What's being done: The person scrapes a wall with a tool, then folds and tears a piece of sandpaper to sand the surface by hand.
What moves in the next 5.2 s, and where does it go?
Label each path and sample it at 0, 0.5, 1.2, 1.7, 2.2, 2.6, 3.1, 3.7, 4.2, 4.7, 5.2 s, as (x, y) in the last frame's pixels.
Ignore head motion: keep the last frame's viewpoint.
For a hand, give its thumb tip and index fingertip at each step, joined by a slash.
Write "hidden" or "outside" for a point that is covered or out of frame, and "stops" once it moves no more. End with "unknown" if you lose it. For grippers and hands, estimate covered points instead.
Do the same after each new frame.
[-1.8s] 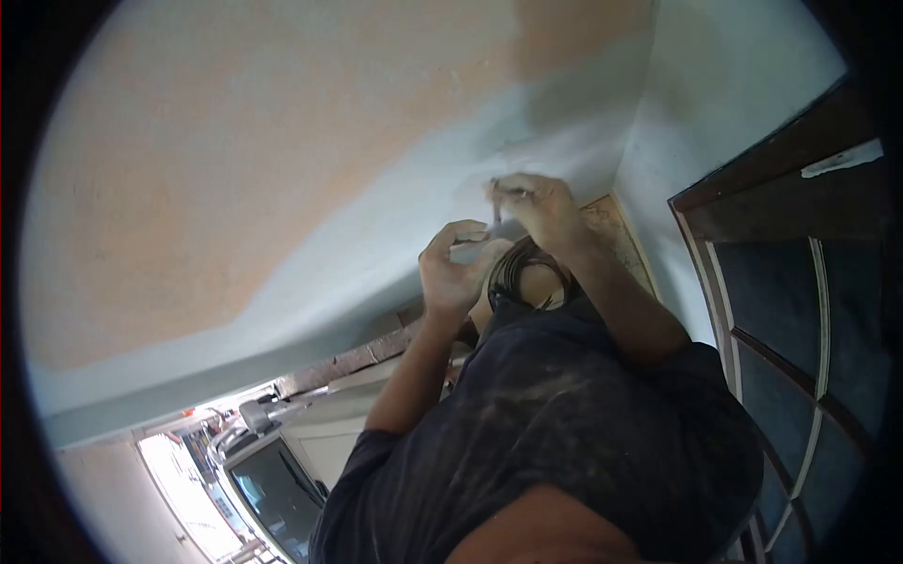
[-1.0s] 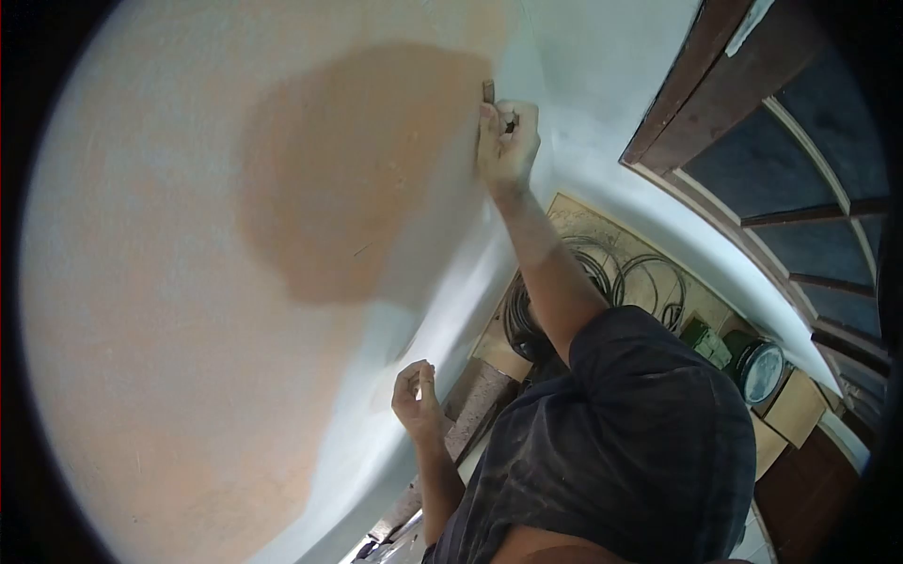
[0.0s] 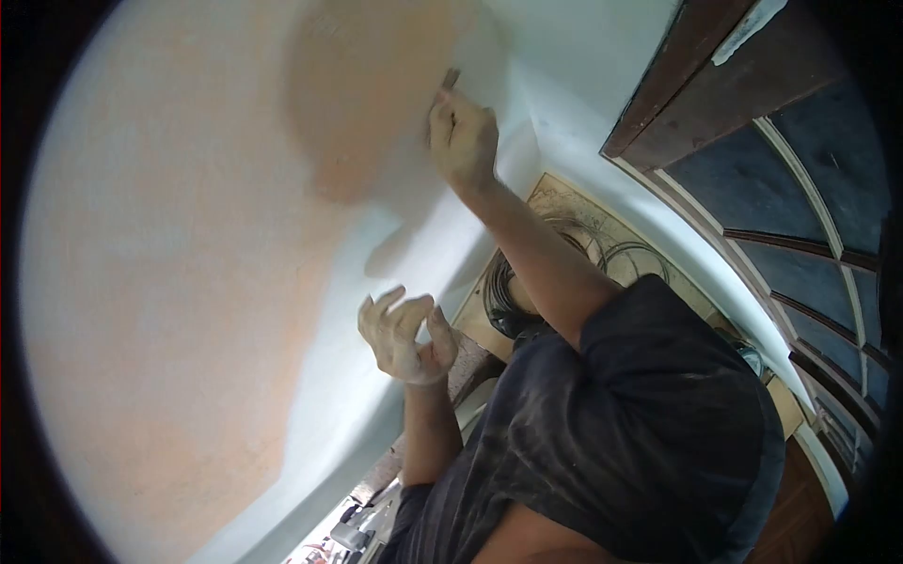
folded piece of sandpaper: (446, 85) (448, 70) (360, 262) (341, 279) (416, 114) (473, 51) (436, 91) (329, 305) (310, 378) (297, 391) (315, 371)
left hand: (427, 303)/(424, 301) (417, 352)/(417, 351) (341, 422)/(319, 423) (329, 449)/(319, 447) (363, 423)/(354, 407) (392, 362)/(373, 321) (438, 337)/(367, 273) (362, 443)/(336, 417) (325, 496)/(289, 485) (323, 522)/(292, 512) (330, 510)/(311, 490)
right hand: (434, 99)/(439, 111) (447, 70)/(457, 89) (359, 259)/(367, 256) (331, 295)/(349, 283) (409, 115)/(414, 140) (451, 66)/(450, 83) (422, 103)/(424, 123) (324, 322)/(339, 320) (307, 377)/(318, 374) (298, 397)/(301, 392) (300, 377)/(311, 367)

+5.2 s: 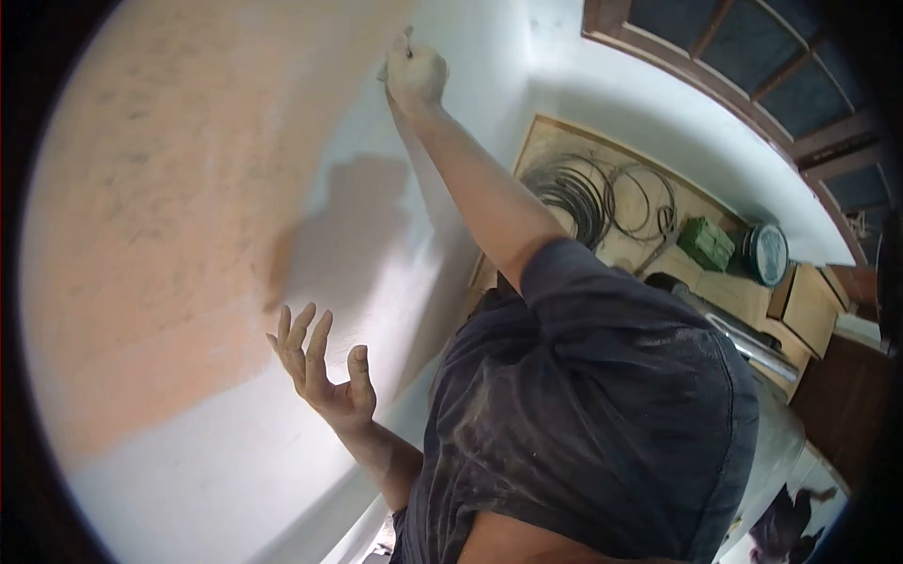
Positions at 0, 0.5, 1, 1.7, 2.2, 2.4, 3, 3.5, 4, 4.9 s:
folded piece of sandpaper: (397, 49) (442, 1) outside outside (347, 132) (317, 227) (178, 362) (380, 47) outside outside
left hand: (363, 345)/(326, 310) (412, 192)/(376, 158) (437, 22)/(419, 12) (409, 19)/(382, 5) (280, 282)/(231, 279) (278, 363)/(235, 361) (356, 431)/(235, 435) (385, 369)/(262, 320) (454, 131)/(371, 82) (495, 47)/(431, 24)
right hand: (384, 39)/(381, 73) (438, 2)/(432, 20) outside outside (340, 134)/(346, 139) (318, 251)/(315, 248) (198, 378)/(196, 367) (382, 35)/(378, 59) outside outside

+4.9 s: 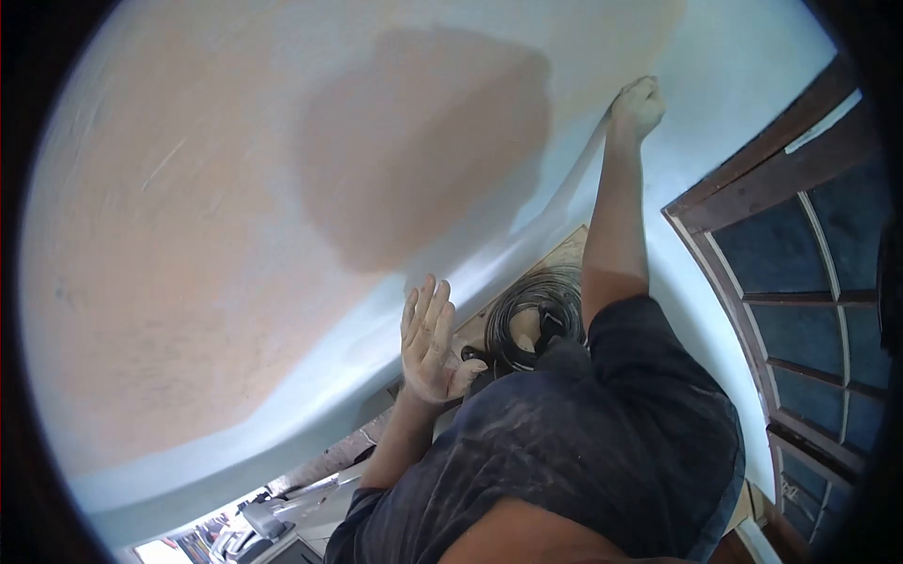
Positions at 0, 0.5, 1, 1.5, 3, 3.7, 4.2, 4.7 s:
folded piece of sandpaper: (625, 90) (477, 198) (356, 307) (316, 342) (636, 86) (526, 168) (375, 297) (308, 344)
left hand: (490, 364)/(449, 297) (376, 453)/(346, 402) (318, 487)/(289, 451) (274, 487)/(250, 469) (514, 346)/(530, 302) (440, 372)/(449, 330) (331, 474)/(334, 453) (257, 506)/(275, 476)
right hand: (649, 76)/(627, 88) (468, 196)/(461, 214) (339, 318)/(339, 319) (312, 355)/(312, 351) (649, 82)/(631, 92) (537, 158)/(525, 180) (371, 297)/(376, 311) (299, 347)/(302, 348)

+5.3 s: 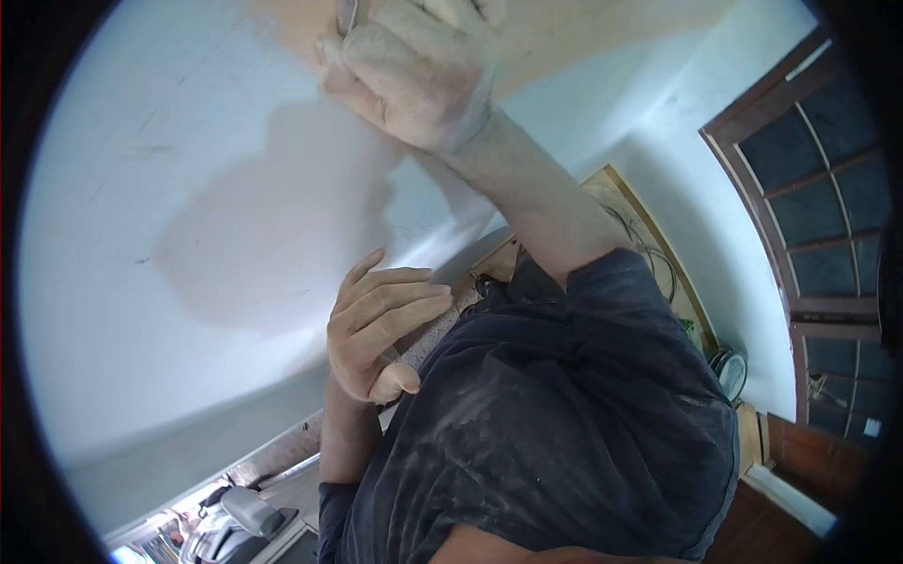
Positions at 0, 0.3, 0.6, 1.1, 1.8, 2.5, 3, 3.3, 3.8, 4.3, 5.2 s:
folded piece of sandpaper: (347, 17) (333, 112) (371, 95) (553, 74) (684, 41) (701, 33) (705, 31) (703, 28) (685, 29) (565, 62) (518, 72)
left hand: (411, 382)/(434, 294) (364, 426)/(429, 279) (355, 428)/(427, 248) (458, 304)/(507, 158) (720, 76)/(708, 65) (743, 61)/(728, 68) (745, 78)/(725, 78) (745, 74)/(724, 75) (715, 119)/(705, 102) (603, 309)/(601, 243) (549, 315)/(543, 246)
right hand: (340, 80)/(349, 77) (334, 113)/(349, 108) (358, 107)/(371, 102) (579, 48)/(573, 69) (695, 35)/(681, 37) (708, 32)/(695, 36) (712, 28)/(703, 30) (707, 26)/(700, 30) (684, 25)/(676, 30) (561, 59)/(558, 70) (513, 84)/(519, 100)

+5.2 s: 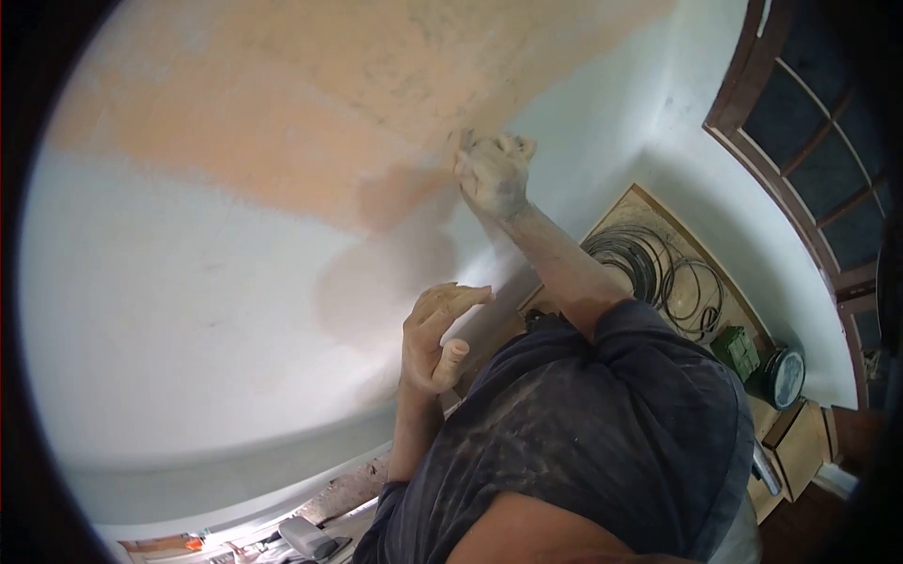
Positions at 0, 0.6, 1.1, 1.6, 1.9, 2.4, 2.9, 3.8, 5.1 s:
folded piece of sandpaper: (460, 144) (630, 44) (671, 19) (668, 22) (669, 19) (670, 18) (660, 28) (547, 89) (420, 163)
left hand: (465, 343)/(482, 289) (587, 175)/(583, 173) (682, 103)/(677, 97) (682, 86)/(673, 84) (682, 81)/(675, 78) (678, 88)/(672, 86) (676, 75)/(664, 58) (564, 226)/(564, 190) (368, 382)/(394, 331)
right hand: (456, 156)/(468, 167) (628, 44)/(619, 59) (670, 16)/(662, 29) (676, 14)/(669, 23) (677, 8)/(668, 19) (676, 10)/(668, 20) (666, 12)/(662, 23) (542, 96)/(543, 103) (408, 189)/(410, 180)

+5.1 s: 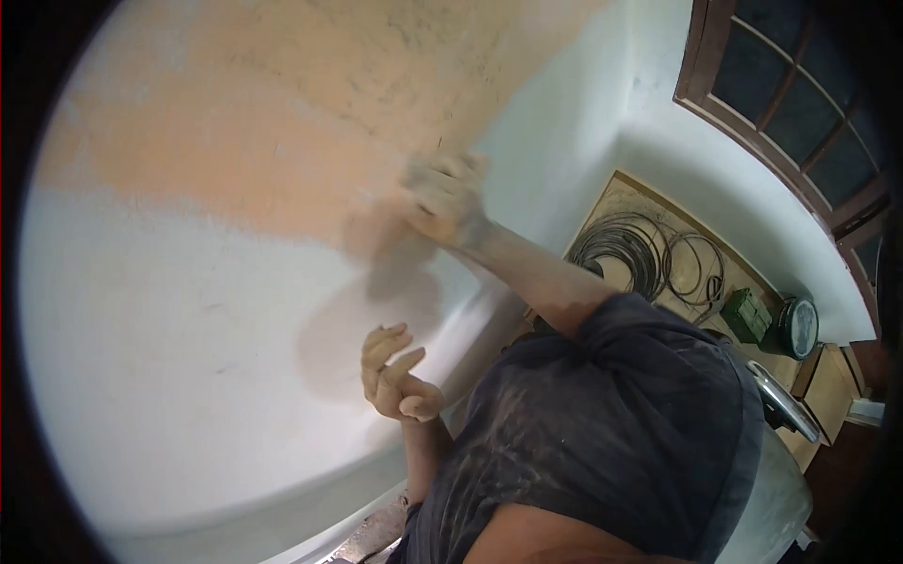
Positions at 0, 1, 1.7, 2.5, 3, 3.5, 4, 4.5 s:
folded piece of sandpaper: (411, 176) (571, 62) outside (619, 2) (577, 34) (424, 231) (460, 192) (561, 36)
left hand: (397, 413)/(413, 355) (636, 115)/(599, 63) (651, 59)/(635, 32) (645, 61)/(633, 46) (628, 94)/(617, 82) (506, 274)/(476, 238) (427, 399)/(416, 348) (501, 225)/(449, 199)
right hand: (403, 205)/(403, 195) (573, 57)/(569, 69) outside/(623, 1) outside (577, 25)/(578, 38) (428, 241)/(438, 239) (466, 205)/(464, 202) (571, 22)/(567, 37)

